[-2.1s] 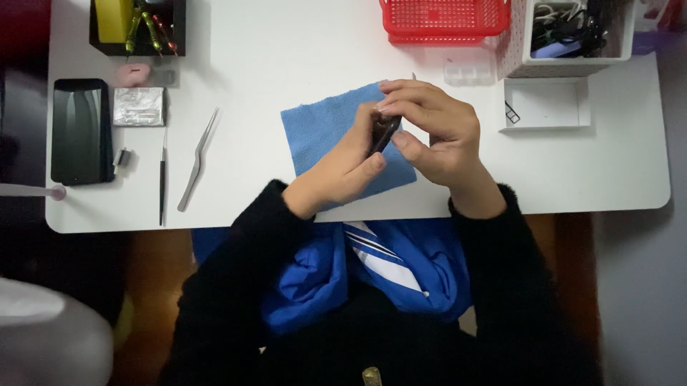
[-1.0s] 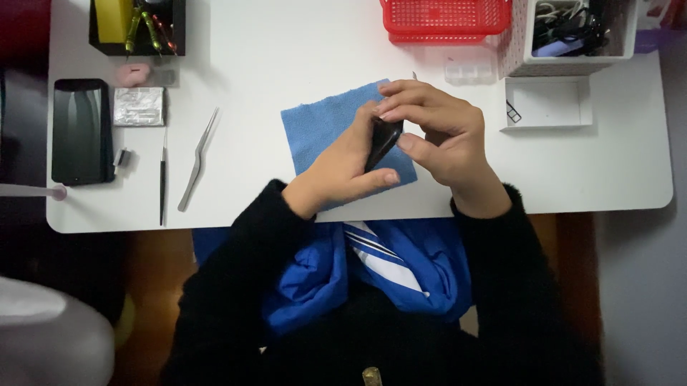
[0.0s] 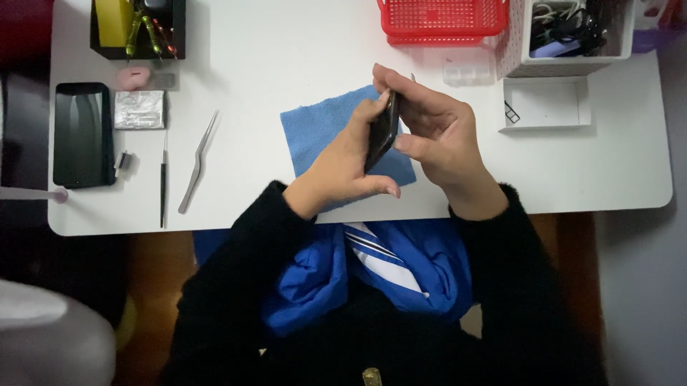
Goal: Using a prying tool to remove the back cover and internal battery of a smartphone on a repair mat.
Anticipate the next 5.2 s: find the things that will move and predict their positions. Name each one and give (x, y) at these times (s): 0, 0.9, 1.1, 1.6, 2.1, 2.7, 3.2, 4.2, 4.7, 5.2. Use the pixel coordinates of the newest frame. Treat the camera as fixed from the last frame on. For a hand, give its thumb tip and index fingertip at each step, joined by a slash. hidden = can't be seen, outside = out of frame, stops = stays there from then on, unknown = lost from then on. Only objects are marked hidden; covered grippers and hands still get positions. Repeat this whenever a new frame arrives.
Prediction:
smartphone body with battery: (386, 133) (390, 136) (391, 136) (396, 139) (399, 146) (398, 156) (402, 165) (412, 185) (402, 164) (348, 117)
black phone back cover: (380, 134) (383, 138) (383, 139) (386, 145) (388, 153) (388, 162) (391, 170) (401, 187) (391, 166) (342, 118)
left hand: (398, 193)/(389, 94) (400, 199)/(392, 102) (398, 189)/(394, 101) (400, 191)/(399, 97) (402, 198)/(403, 116) (401, 202)/(406, 124) (402, 203)/(413, 132) (413, 207)/(413, 166) (402, 201)/(406, 147) (309, 74)/(334, 79)
right hand: (393, 143)/(390, 75) (402, 150)/(396, 90) (404, 149)/(399, 88) (405, 128)/(390, 77) (408, 128)/(384, 110) (411, 129)/(388, 116) (415, 140)/(392, 129) (426, 170)/(406, 158) (426, 154)/(388, 110) (360, 153)/(378, 53)

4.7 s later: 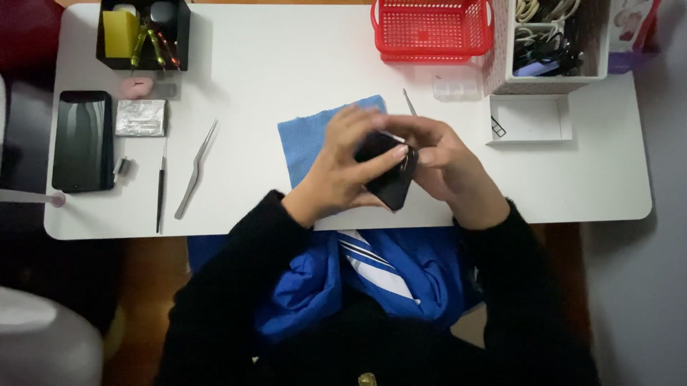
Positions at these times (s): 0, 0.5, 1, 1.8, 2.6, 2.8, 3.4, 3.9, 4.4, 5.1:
smartphone body with battery: (395, 172) (345, 128) (329, 144) (328, 146) (335, 149) (335, 149) (329, 145) (331, 150) (336, 157) (345, 162)
black phone back cover: (385, 174) (339, 128) (326, 144) (326, 146) (333, 149) (333, 150) (327, 145) (329, 151) (334, 157) (341, 163)
left hand: (396, 207)/(400, 155) (308, 87)/(332, 92) (317, 92)/(340, 92) (317, 99)/(338, 93) (322, 103)/(330, 95) (320, 103)/(333, 96) (308, 100)/(326, 91) (309, 106)/(328, 88) (311, 111)/(336, 90) (320, 124)/(349, 88)
right hand: (417, 162)/(382, 121) (356, 161)/(374, 69) (330, 199)/(335, 116) (329, 200)/(333, 188) (338, 182)/(348, 180) (337, 177)/(346, 170) (336, 189)/(343, 179) (337, 183)/(345, 174) (340, 173)/(352, 162) (342, 168)/(352, 104)

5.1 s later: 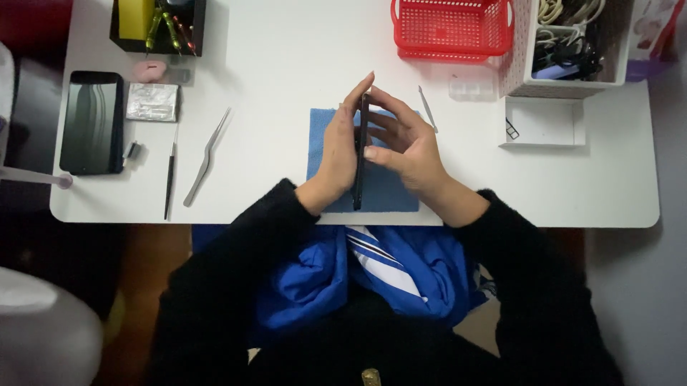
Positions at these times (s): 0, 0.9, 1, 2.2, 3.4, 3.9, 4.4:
smartphone body with battery: (362, 150) (372, 170) (373, 168) (383, 156) (387, 163) (387, 162) (397, 170)
black phone back cover: (359, 150) (368, 174) (368, 174) (379, 154) (380, 165) (381, 165) (391, 173)
left hand: (340, 109)/(370, 75) (382, 144)/(383, 79) (391, 149)/(383, 80) (409, 165)/(391, 92) (406, 189)/(382, 103) (406, 191)/(389, 109) (412, 198)/(401, 118)
right hand: (360, 155)/(372, 92) (389, 124)/(387, 104) (390, 124)/(388, 103) (402, 139)/(399, 123) (399, 165)/(399, 136) (399, 172)/(398, 135) (402, 153)/(401, 113)

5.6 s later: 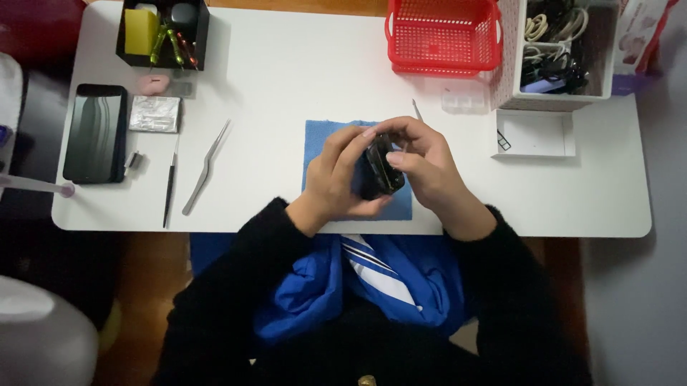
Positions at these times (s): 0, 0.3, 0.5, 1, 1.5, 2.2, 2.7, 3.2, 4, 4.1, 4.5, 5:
smartphone body with battery: (388, 166) (393, 170) (390, 168) (374, 163) (346, 165) (352, 169) (351, 174) (352, 190) stops
black phone back cover: (369, 172) (363, 165) (358, 162) (264, 160) (243, 163) (263, 145) (262, 138) (289, 125) (434, 3) (429, 8) (422, 18) (419, 19)
left hand: (394, 196)/(374, 130) (390, 186)/(366, 117) (387, 180)/(365, 111) (234, 153)/(228, 95) (228, 185)/(175, 145) (274, 164)/(210, 156) (279, 159)/(220, 150) (256, 150)/(248, 123) (265, 174)/(262, 146) (266, 174)/(262, 146) (272, 177)/(268, 146) (277, 179)/(269, 148)
right hand: (387, 154)/(375, 127) (395, 134)/(380, 127) (398, 135)/(384, 131) (411, 119)/(395, 119) (380, 143)/(373, 136) (377, 191)/(380, 145) (371, 199)/(377, 152) (376, 144)/(378, 98) outside outside outside outside

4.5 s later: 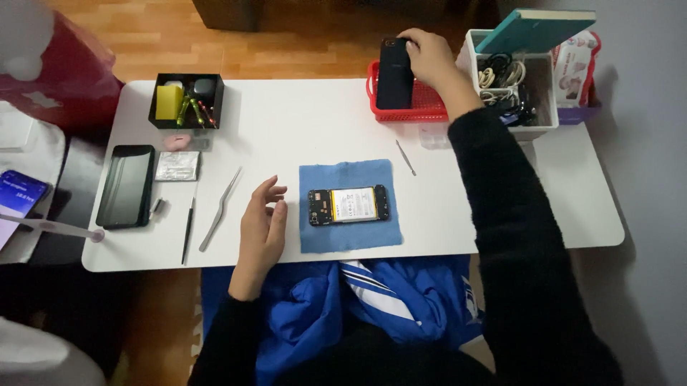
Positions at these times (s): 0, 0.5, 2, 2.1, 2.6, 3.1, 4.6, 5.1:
smartphone body with battery: (348, 205) (348, 205) (348, 205) (348, 205) (348, 205) (349, 182) (340, 192) (345, 195)
blue cloth mat: (349, 206) (349, 206) (346, 203) (346, 203) (348, 189) (350, 194) (346, 197) (354, 194)
thin metal prying tool: (406, 158) (406, 158) (406, 158) (396, 149) (401, 139) (406, 137) stops
left hand: (281, 202)/(276, 179) (284, 204)/(277, 180) (324, 243)/(307, 172) (324, 242)/(307, 170) (325, 225)/(307, 153) (352, 212)/(346, 169) (337, 157)/(337, 178) (328, 150)/(328, 170)
right hand: (410, 42)/(398, 39) (406, 43)/(399, 32) (385, 241)/(380, 161) (384, 241)/(382, 160) (384, 224)/(383, 144) (368, 210)/(363, 164) (374, 174)/(372, 177) (378, 180)/(377, 182)

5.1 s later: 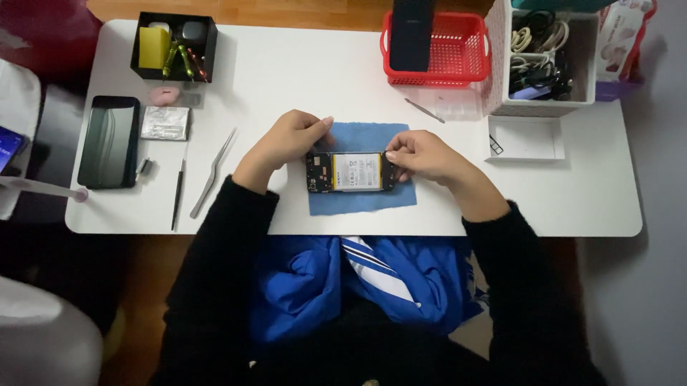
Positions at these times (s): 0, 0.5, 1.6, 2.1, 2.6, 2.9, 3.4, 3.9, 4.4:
small clear plastic box: (459, 107) (459, 107) (459, 107) (455, 104) (447, 113) (375, 108) (351, 108) (356, 103) (359, 105)
left hand: (334, 119)/(332, 141) (338, 121)/(334, 131) (348, 117)/(349, 119) (346, 116)/(344, 111) (341, 120)/(337, 113) (351, 123)/(357, 108) (332, 116)/(339, 99) (340, 106)/(345, 88) (342, 111)/(347, 89)
right hand: (387, 156)/(385, 157) (390, 168)/(382, 162) (400, 150)/(395, 140) (445, 123)/(448, 98) (444, 132)/(451, 100) (382, 117)/(383, 94) (365, 109)/(361, 100) (369, 94)/(366, 97) (372, 91)/(366, 95)

